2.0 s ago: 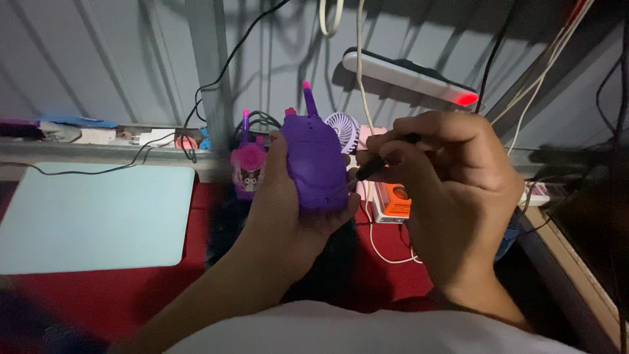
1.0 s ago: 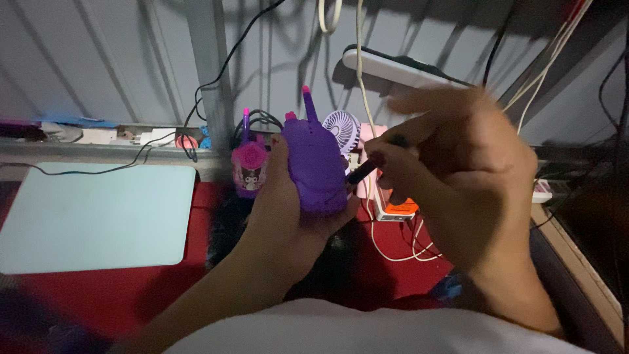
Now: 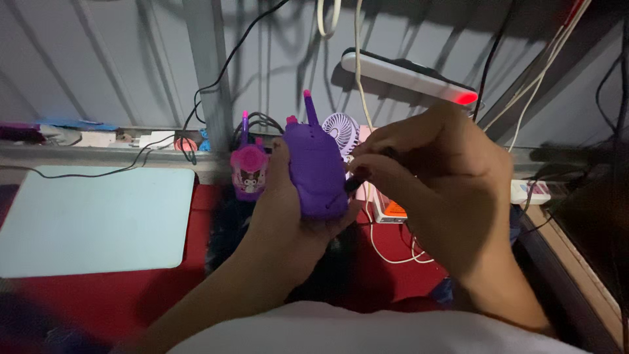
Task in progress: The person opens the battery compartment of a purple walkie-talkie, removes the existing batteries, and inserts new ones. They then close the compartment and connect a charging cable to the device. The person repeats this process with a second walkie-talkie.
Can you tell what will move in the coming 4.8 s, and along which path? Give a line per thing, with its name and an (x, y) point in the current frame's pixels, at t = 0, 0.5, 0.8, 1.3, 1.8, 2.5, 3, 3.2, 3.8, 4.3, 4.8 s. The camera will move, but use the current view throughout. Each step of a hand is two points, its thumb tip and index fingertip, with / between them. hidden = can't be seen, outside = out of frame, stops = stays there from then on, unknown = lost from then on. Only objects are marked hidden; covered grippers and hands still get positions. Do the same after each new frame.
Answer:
left hand: (273, 144)/(324, 154) (274, 141)/(327, 149) (280, 146)/(331, 153) (335, 171)/(336, 165) (321, 164)/(325, 162) (328, 163)/(340, 161) (323, 165)/(330, 164) (328, 161)/(337, 163) (329, 164)/(340, 164) (326, 164)/(337, 164) (330, 167)/(343, 168)
right hand: (367, 158)/(379, 143) (396, 160)/(363, 116) (365, 169)/(366, 145) (365, 164)/(382, 156) (399, 152)/(368, 117) (375, 161)/(382, 136) (395, 159)/(369, 126) (386, 159)/(369, 136) (380, 160)/(386, 145) (404, 168)/(367, 127) (377, 167)/(389, 155)

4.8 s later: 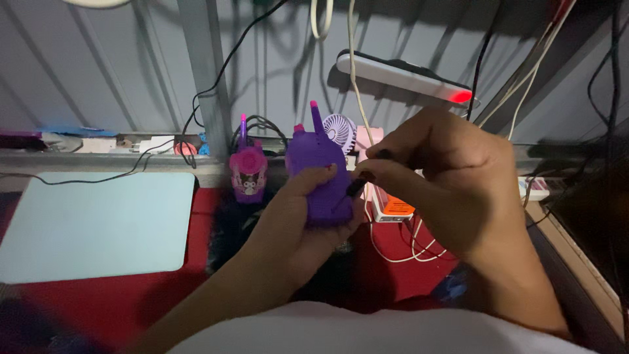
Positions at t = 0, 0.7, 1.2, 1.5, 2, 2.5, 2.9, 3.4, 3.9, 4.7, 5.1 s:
right hand: (371, 169)/(382, 157) (395, 167)/(353, 127) (383, 167)/(362, 143) (373, 171)/(361, 151) (368, 173)/(378, 162) (392, 164)/(360, 130) (387, 167)/(360, 148) (368, 169)/(371, 158) (374, 155)/(371, 140) (366, 169)/(374, 155) (364, 165)/(373, 154)

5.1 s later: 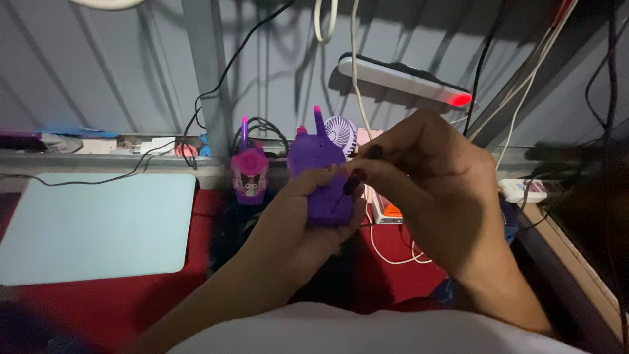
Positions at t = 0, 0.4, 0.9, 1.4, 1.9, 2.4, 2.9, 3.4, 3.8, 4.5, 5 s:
purple toy walkie-talkie: (320, 178) (320, 178) (315, 166) (316, 171) (316, 172) (307, 169) (316, 171) (313, 169) (311, 166) (312, 173) (315, 170)
small black screwdriver: (353, 182) (356, 177) (357, 170) (353, 179) (352, 176) (344, 185) (354, 197) (353, 196) (356, 189) (345, 193) (351, 189)
left hand: (333, 168)/(343, 171) (329, 165)/(346, 168) (321, 159)/(330, 153) (321, 163)/(332, 161) (320, 165)/(332, 164) (264, 143)/(312, 143) (277, 148)/(326, 158) (273, 148)/(322, 154) (271, 146)/(324, 152) (276, 154)/(311, 161) (278, 151)/(319, 156)
right hand: (368, 165)/(376, 154) (369, 158)/(373, 145) (382, 163)/(360, 119) (371, 160)/(365, 146) (368, 158)/(365, 143) (364, 185)/(341, 164) (367, 187)/(378, 181) (376, 189)/(364, 164) (382, 190)/(362, 164) (357, 187)/(356, 179) (369, 181)/(359, 168)

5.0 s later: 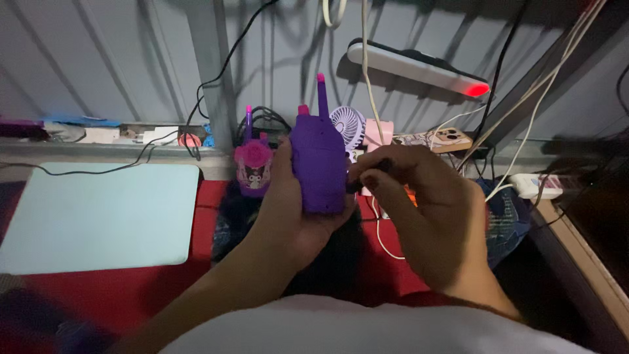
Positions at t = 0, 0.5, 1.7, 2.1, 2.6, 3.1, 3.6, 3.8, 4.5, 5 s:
purple toy walkie-talkie: (319, 163) (319, 168) (346, 183) (340, 183) (323, 185) (321, 174) stops
small black screwdriver: (357, 184) (364, 172) hidden hidden hidden hidden hidden hidden hidden hidden
left hand: (281, 143)/(324, 149) (297, 159)/(321, 157) (317, 185)/(313, 147) (323, 191)/(307, 146) (314, 187)/(301, 152) (313, 180)/(304, 162) (312, 178)/(303, 166) (312, 178)/(303, 160) (312, 211)/(314, 175) (314, 212)/(313, 176)
right hand: (376, 176)/(366, 162) (345, 171)/(344, 159) (367, 177)/(360, 148) (362, 178)/(351, 151) (331, 192)/(344, 166) (332, 206)/(333, 181) (331, 210)/(329, 187) (335, 209)/(330, 185) (332, 220)/(330, 180) (329, 222)/(327, 183)

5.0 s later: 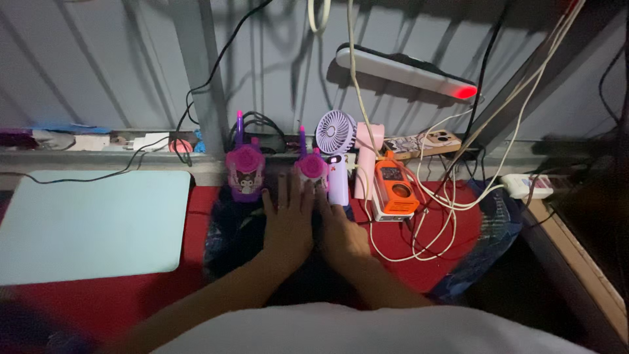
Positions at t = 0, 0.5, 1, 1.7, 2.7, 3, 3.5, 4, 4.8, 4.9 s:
purple toy walkie-talkie: (245, 172) (245, 172) (245, 172) (245, 172) (249, 171) (248, 173) (289, 171) (303, 175) (316, 188) (317, 189)
small black screwdriver: hidden hidden hidden hidden hidden hidden (335, 179) (407, 160) (377, 176) (374, 179)
left hand: (308, 217)/(307, 182) (303, 218)/(303, 182) (278, 205)/(257, 166) (239, 210)/(234, 176) (252, 186)/(243, 180) (249, 167)/(231, 162) (273, 163)/(286, 142) (256, 119)/(336, 138) (281, 144)/(333, 159) (280, 142)/(334, 161)
right hand: (323, 227)/(321, 188) (323, 227)/(318, 186) (304, 222)/(301, 174) (267, 222)/(254, 177) (266, 215)/(256, 179) (272, 201)/(254, 171) (310, 172)/(305, 164) (435, 129)/(386, 145) (398, 150)/(376, 144) (395, 155)/(374, 147)

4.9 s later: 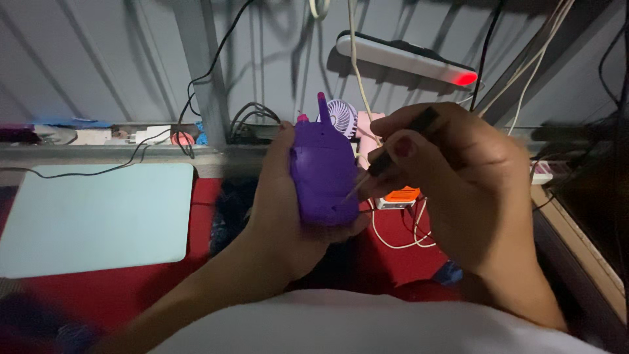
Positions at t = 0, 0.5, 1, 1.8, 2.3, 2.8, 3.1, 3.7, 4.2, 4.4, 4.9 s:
small black screwdriver: (382, 161) (376, 166) (370, 165) (380, 169) (385, 162) (375, 160) (376, 160) (375, 164) (373, 164) (374, 160) (341, 162)
left hand: (284, 128)/(338, 147) (284, 125)/(338, 144) (279, 127)/(329, 153) (286, 125)/(337, 154) (285, 119)/(345, 143) (286, 127)/(341, 146) (285, 125)/(343, 144) (289, 125)/(334, 152) (292, 127)/(337, 154) (289, 129)/(341, 145) (280, 137)/(321, 144)
right hand: (404, 137)/(382, 129) (397, 140)/(376, 134) (381, 157)/(391, 96) (408, 140)/(419, 112) (432, 149)/(429, 91) (396, 143)/(407, 104) (409, 136)/(422, 105) (410, 141)/(407, 110) (393, 133)/(412, 105) (397, 138)/(412, 95) (343, 152)/(352, 124)

